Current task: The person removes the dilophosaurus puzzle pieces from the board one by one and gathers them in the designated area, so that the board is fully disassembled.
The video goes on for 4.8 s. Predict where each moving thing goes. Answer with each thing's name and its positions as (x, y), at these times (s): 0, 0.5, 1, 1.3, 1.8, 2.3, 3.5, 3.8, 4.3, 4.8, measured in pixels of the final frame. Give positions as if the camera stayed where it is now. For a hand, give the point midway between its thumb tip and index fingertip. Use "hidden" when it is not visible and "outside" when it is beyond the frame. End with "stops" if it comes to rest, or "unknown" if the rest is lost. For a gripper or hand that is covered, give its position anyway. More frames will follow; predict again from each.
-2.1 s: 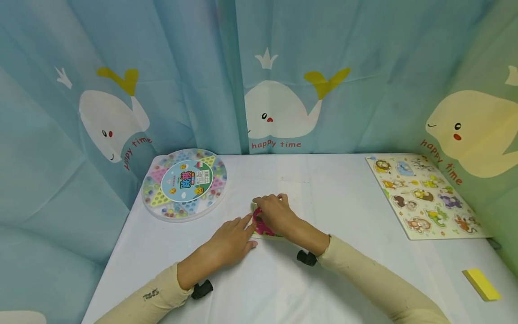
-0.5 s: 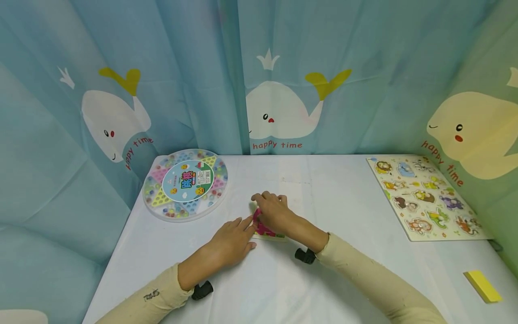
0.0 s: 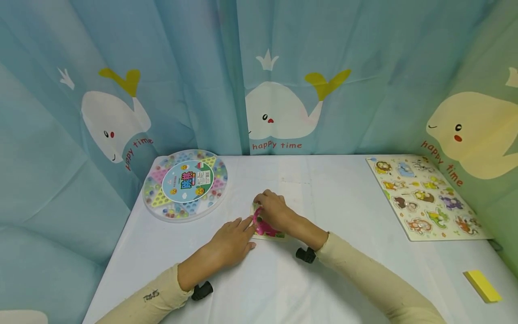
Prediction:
jigsaw piece with pink dinosaur head: (257, 209) (259, 206) (289, 205) (309, 201) (313, 199) stops
right hand: (266, 209) (268, 208) (300, 201) (320, 198) (324, 196) (319, 195) (277, 214) stops

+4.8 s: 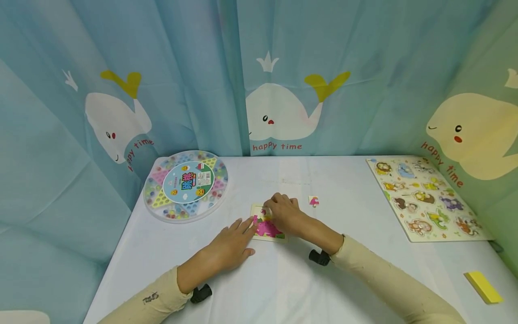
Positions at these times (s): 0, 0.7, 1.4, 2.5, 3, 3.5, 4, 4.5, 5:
pale jigsaw piece with pink tab: (266, 212) (267, 210) (267, 210) (332, 200) (330, 199) (334, 201) stops
right hand: (276, 215) (276, 212) (281, 209) (345, 199) (339, 196) (301, 207) (288, 215) stops

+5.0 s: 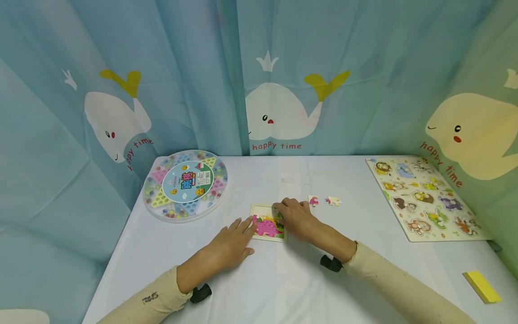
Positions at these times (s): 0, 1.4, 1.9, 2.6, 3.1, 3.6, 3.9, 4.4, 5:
jigsaw corner piece with green foliage: (278, 213) (278, 211) (279, 212) (277, 210) (313, 195) (350, 201) (353, 202) stops
right hand: (286, 215) (288, 213) (288, 215) (289, 210) (325, 192) (363, 196) (364, 198) (360, 197) (292, 209)

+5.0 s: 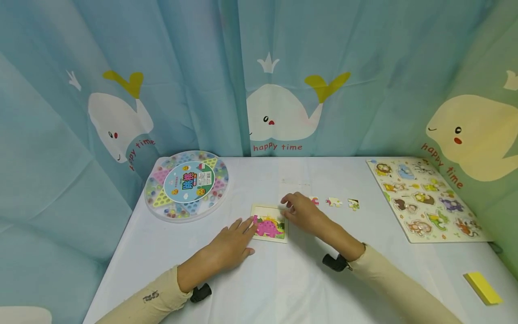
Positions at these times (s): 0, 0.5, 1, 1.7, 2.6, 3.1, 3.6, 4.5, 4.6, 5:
jigsaw piece with pink dinosaur neck: (258, 221) (259, 221) (258, 221) (258, 221) (304, 200) (315, 214) stops
right hand: (292, 209) (272, 223) (272, 223) (270, 220) (317, 199) (329, 212) (327, 213) (279, 220) stops

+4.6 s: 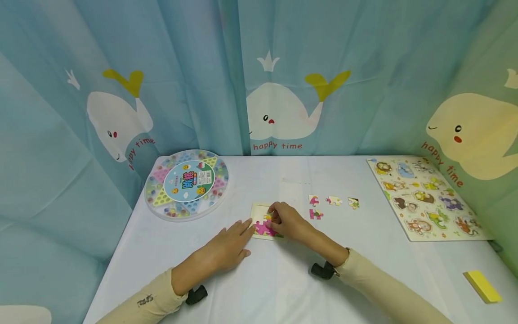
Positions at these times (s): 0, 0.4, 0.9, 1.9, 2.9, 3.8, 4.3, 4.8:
pink and yellow jigsaw piece: (268, 221) (268, 220) (268, 219) (300, 209) (336, 214) stops
right hand: (279, 220) (280, 220) (278, 219) (313, 205) (345, 209) (319, 210) (292, 223) (291, 222)

